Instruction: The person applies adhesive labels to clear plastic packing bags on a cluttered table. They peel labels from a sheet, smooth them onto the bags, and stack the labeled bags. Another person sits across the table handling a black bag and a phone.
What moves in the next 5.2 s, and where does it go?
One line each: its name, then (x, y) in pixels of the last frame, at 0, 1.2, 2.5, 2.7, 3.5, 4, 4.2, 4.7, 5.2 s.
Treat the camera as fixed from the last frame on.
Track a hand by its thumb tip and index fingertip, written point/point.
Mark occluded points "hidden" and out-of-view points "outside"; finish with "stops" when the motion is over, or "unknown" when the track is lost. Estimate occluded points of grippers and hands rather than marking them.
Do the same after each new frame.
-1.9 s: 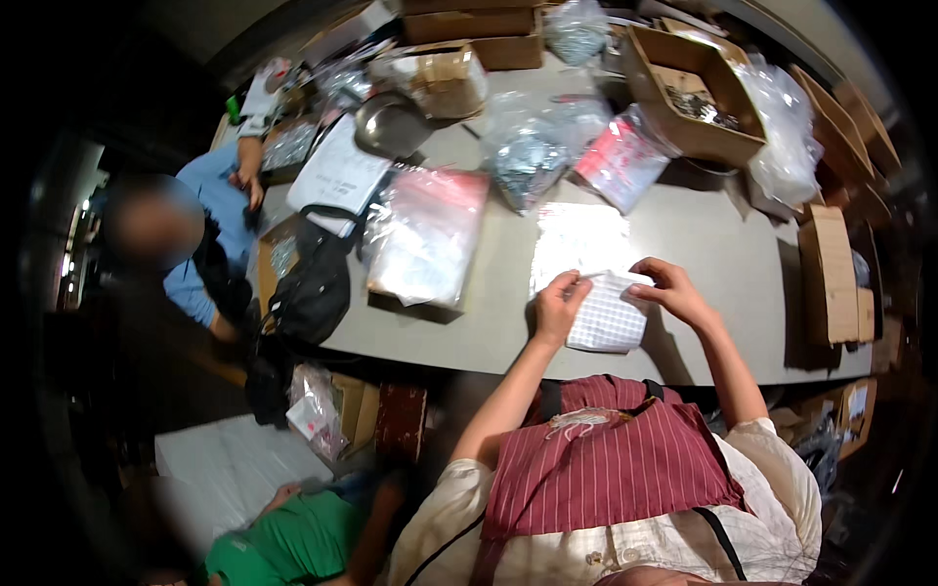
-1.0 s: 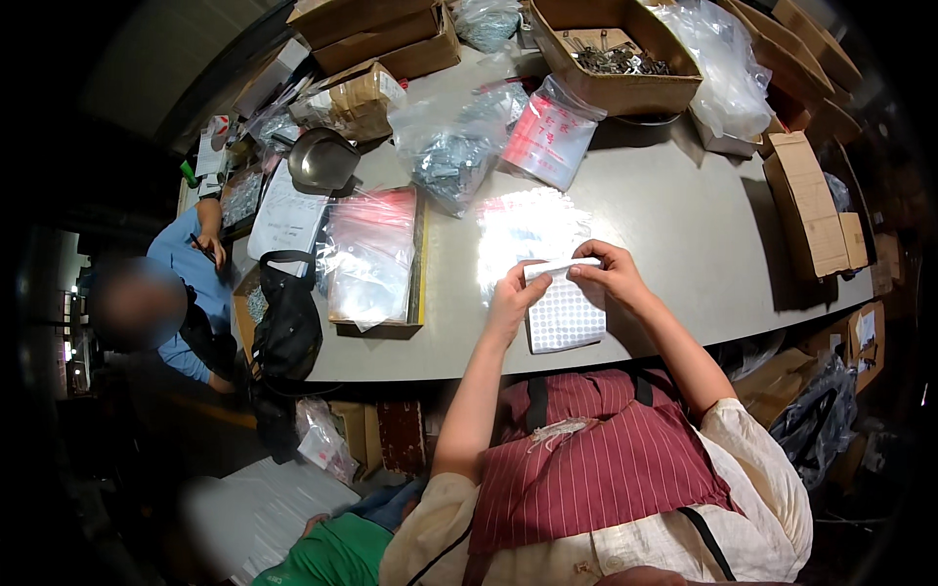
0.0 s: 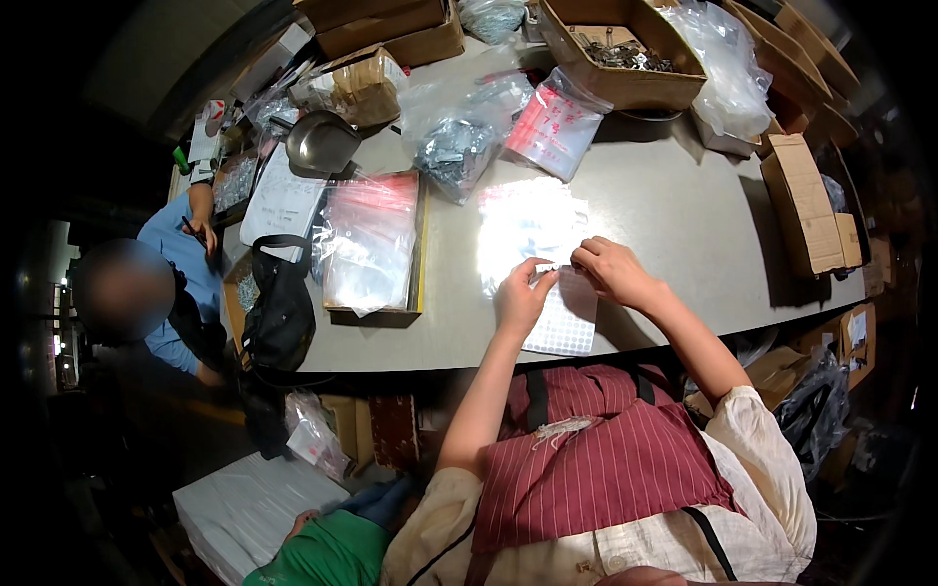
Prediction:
white sheet of small labels: (561, 314) (603, 343) (608, 352) (620, 348) (618, 348) (624, 345) (622, 346) (624, 346) (622, 330)
clear zip bag: (536, 236) (536, 236) (536, 236) (536, 236) (536, 236) (536, 236) (536, 236) (536, 236) (619, 251)
left hand: (554, 274)/(546, 266) (607, 313)/(605, 296) (627, 320)/(623, 309) (637, 326)/(633, 316) (636, 320)/(635, 308) (631, 315)/(635, 298) (627, 315)/(634, 297) (630, 314)/(635, 301) (622, 296)/(618, 285)
right hand: (589, 273)/(580, 261) (602, 245)/(608, 235) (589, 244)/(599, 236) (616, 248)/(632, 241) (598, 231)/(604, 222) (643, 310)/(645, 296) (643, 312)/(640, 296) (634, 279)/(636, 276) (634, 228)/(634, 234)

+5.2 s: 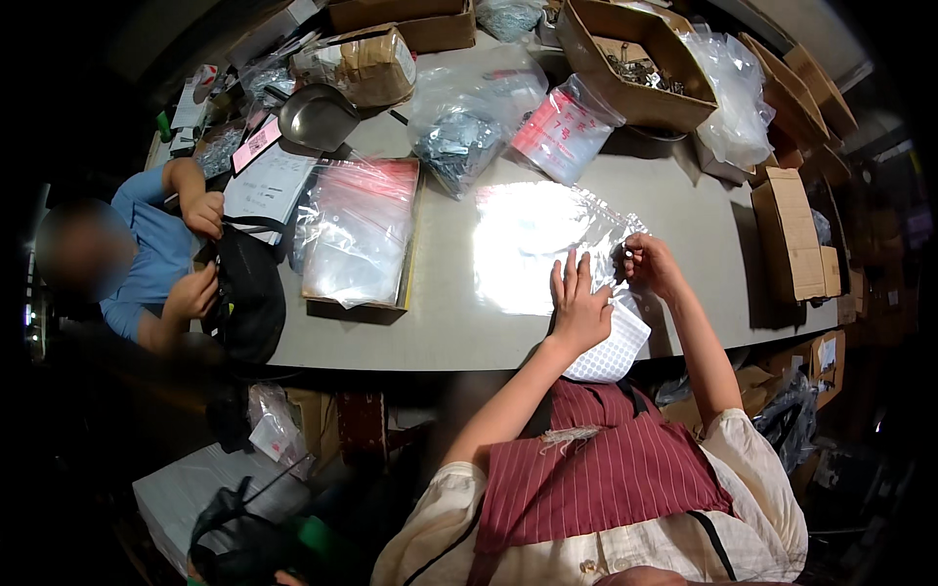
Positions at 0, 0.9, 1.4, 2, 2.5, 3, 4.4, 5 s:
white sheet of small labels: (610, 341) (623, 360) (613, 367) (614, 366) (618, 363) (614, 346) (581, 328) (576, 347)
clear zip bag: (613, 264) (650, 288) (650, 288) (650, 288) (650, 288) (652, 288) (404, 182) (363, 238)
left hand: (612, 309)/(609, 296) (632, 333)/(632, 321) (626, 338)/(629, 327) (618, 343)/(616, 337) (626, 336)/(628, 324) (611, 318)/(606, 309) (580, 298)/(580, 272) (594, 300)/(582, 271)
right hand: (630, 242)/(629, 248) (619, 248)/(640, 240) (575, 222)/(572, 220) (574, 245)/(573, 227) (668, 277)/(679, 273) (643, 294)/(679, 274) (492, 146)/(463, 89) (378, 265)/(358, 208)

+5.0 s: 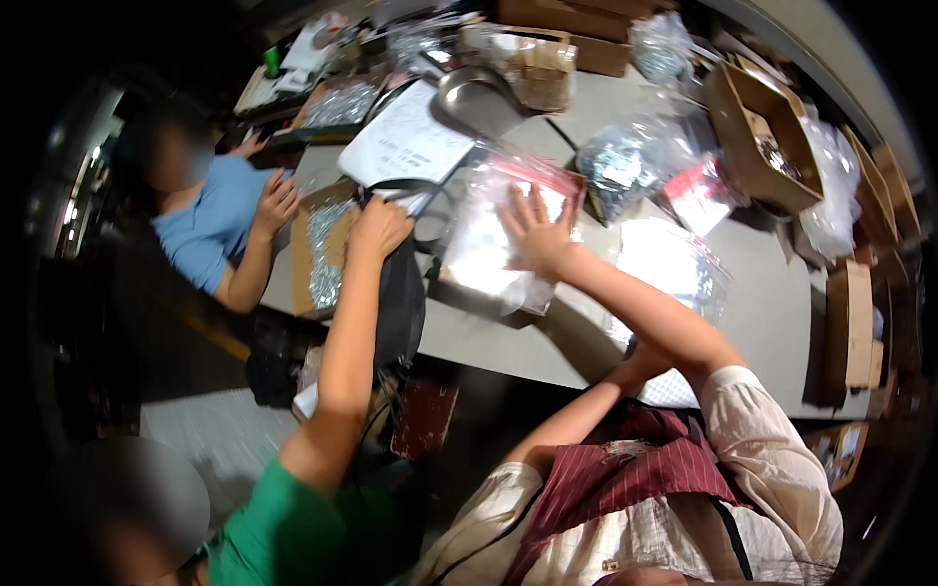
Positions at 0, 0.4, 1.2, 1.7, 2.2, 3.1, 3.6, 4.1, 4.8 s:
white sheet of small labels: (667, 387) (665, 382) (671, 374) (674, 373) (664, 362) (658, 365) (659, 368) (678, 386) (677, 388)
clear zip bag: hidden hidden (696, 296) (704, 310) (778, 324) (778, 324) (778, 324) (778, 324) (753, 333)
left hand: (692, 348)/(688, 319) (668, 340)/(666, 324) (654, 332)/(662, 321) (670, 335)/(672, 326) (654, 328)/(651, 316) (654, 329)/(647, 317) (660, 338)/(657, 326) (686, 360)/(686, 349) (684, 361)/(691, 342)
right hand: (507, 265)/(500, 203) (554, 240)/(552, 204) (683, 334)/(680, 316) (697, 312)/(701, 310) (695, 343)/(695, 332) (695, 339)/(693, 325) (675, 286)/(679, 280) (708, 302)/(712, 298) (747, 332)/(756, 328)

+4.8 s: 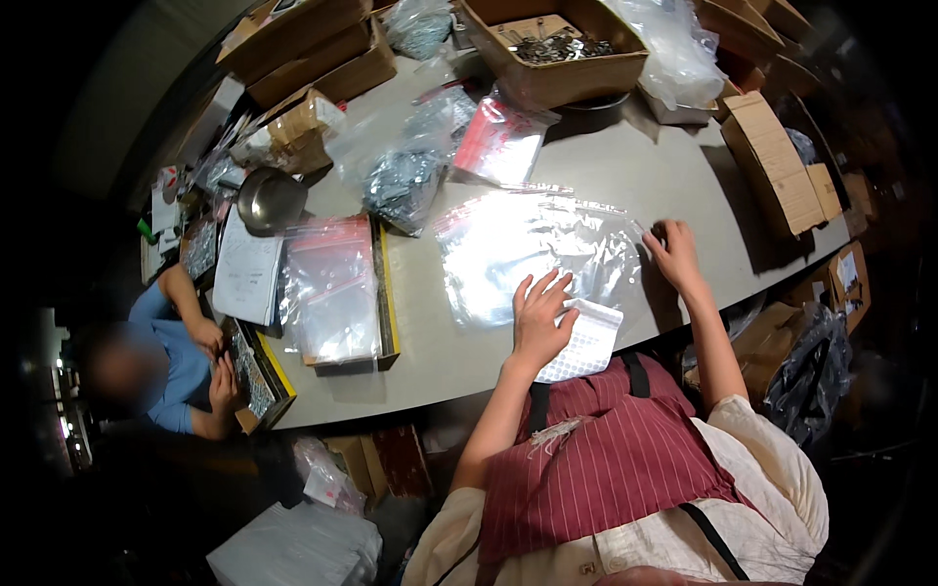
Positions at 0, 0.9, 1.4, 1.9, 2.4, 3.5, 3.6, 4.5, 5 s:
white sheet of small labels: (579, 341) (592, 349) (509, 352) (433, 401) (420, 383) (500, 347) (516, 349) (571, 349) (558, 347)
clear zip bag: (601, 261) (636, 267) (575, 274) (298, 327) (314, 304) (329, 291) stops
clear zip bag: hidden hidden (496, 257) (496, 257) (496, 257) (493, 254) (503, 253) (547, 252) (402, 190)
left hand: (573, 312)/(570, 289) (594, 325)/(586, 313) (483, 349)/(470, 330) (409, 411)/(397, 400) (398, 396)/(393, 392) (474, 331)/(467, 328) (499, 318)/(488, 309) (571, 322)/(561, 318) (551, 316)/(551, 310)
right hand: (640, 240)/(650, 228) (632, 234)/(632, 226) (597, 222)/(590, 211) (345, 256)/(315, 227) (368, 309)/(341, 288) (507, 257)/(498, 247) (533, 264)/(527, 255) (575, 207)/(573, 192) (404, 194)/(388, 188)

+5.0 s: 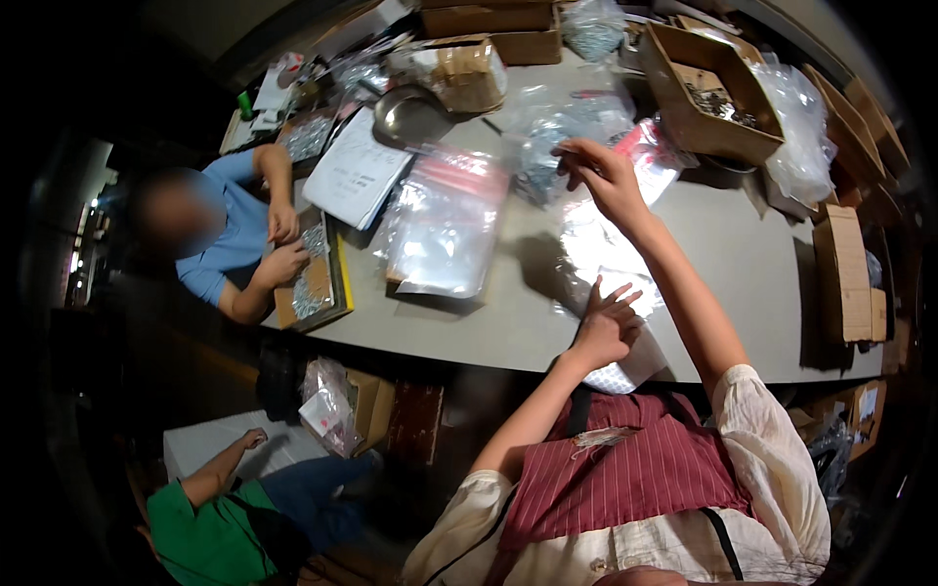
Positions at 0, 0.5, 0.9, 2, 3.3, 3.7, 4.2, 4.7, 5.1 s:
white sheet of small labels: (626, 362) (628, 357) (629, 360) (626, 357) (632, 331) (626, 317) (629, 325) (632, 333) (622, 334)
clear zip bag: (564, 161) (445, 222) stops
left hand: (631, 331)/(632, 325) (636, 333)/(635, 318) (635, 331)/(631, 324) (633, 327)/(631, 307) (629, 299)/(622, 277) (618, 284)/(612, 281) (627, 298)/(623, 283) (624, 288)/(621, 285) (619, 292)/(608, 283)
right hand: (565, 165)/(552, 154) (495, 183)/(489, 192) (804, 444)/(761, 432) (821, 438)/(809, 416) (663, 275)/(662, 253) (645, 294)/(641, 287) (646, 290)/(645, 287) (648, 294)/(650, 293) (659, 296)/(654, 282)

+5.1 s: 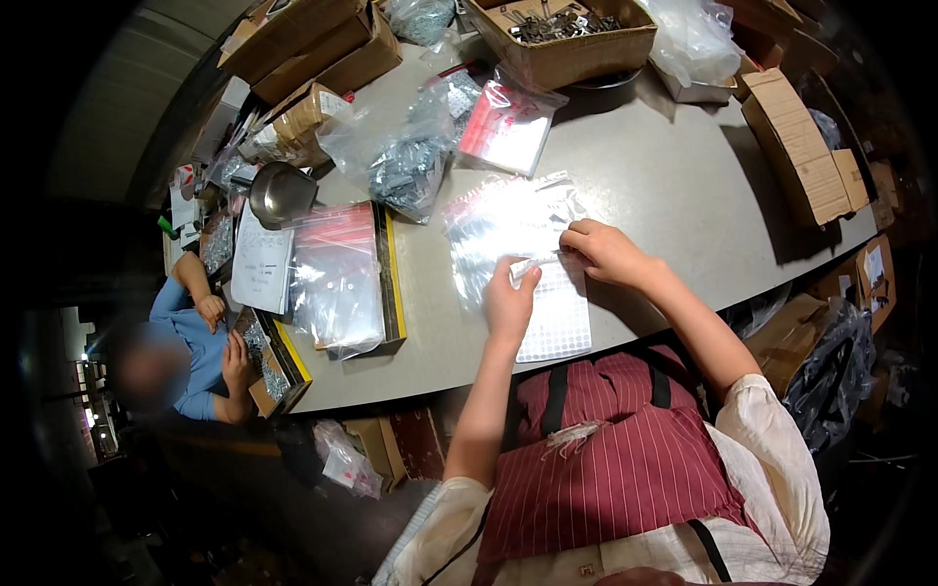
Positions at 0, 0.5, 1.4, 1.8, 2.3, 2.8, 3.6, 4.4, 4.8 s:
white sheet of small labels: (554, 311) (554, 310) (605, 326) (611, 325) (615, 323) (617, 329) (601, 317) (606, 299) (591, 313)
clear zip bag: (533, 231) (533, 231) (533, 231) (586, 246) (603, 235) (626, 231) (664, 218) (692, 196) (692, 196)
clear zip bag: hidden hidden (542, 237) (566, 234) (564, 233) (552, 237) (594, 206) stops
left hand: (535, 270)/(523, 263) (535, 270)/(523, 264) (603, 290)/(595, 281) (618, 285)/(610, 275) (622, 286)/(617, 274) (621, 289)/(618, 282) (599, 281)/(589, 272) (589, 262)/(579, 254) (573, 276)/(562, 271)
right hand: (580, 256)/(568, 245) (581, 262)/(567, 256) (566, 223)/(564, 212) (598, 207)/(602, 189) (605, 198)/(602, 185) (550, 217)/(539, 205) (644, 209)/(631, 187) (633, 263)/(619, 237) (606, 275)/(593, 256)

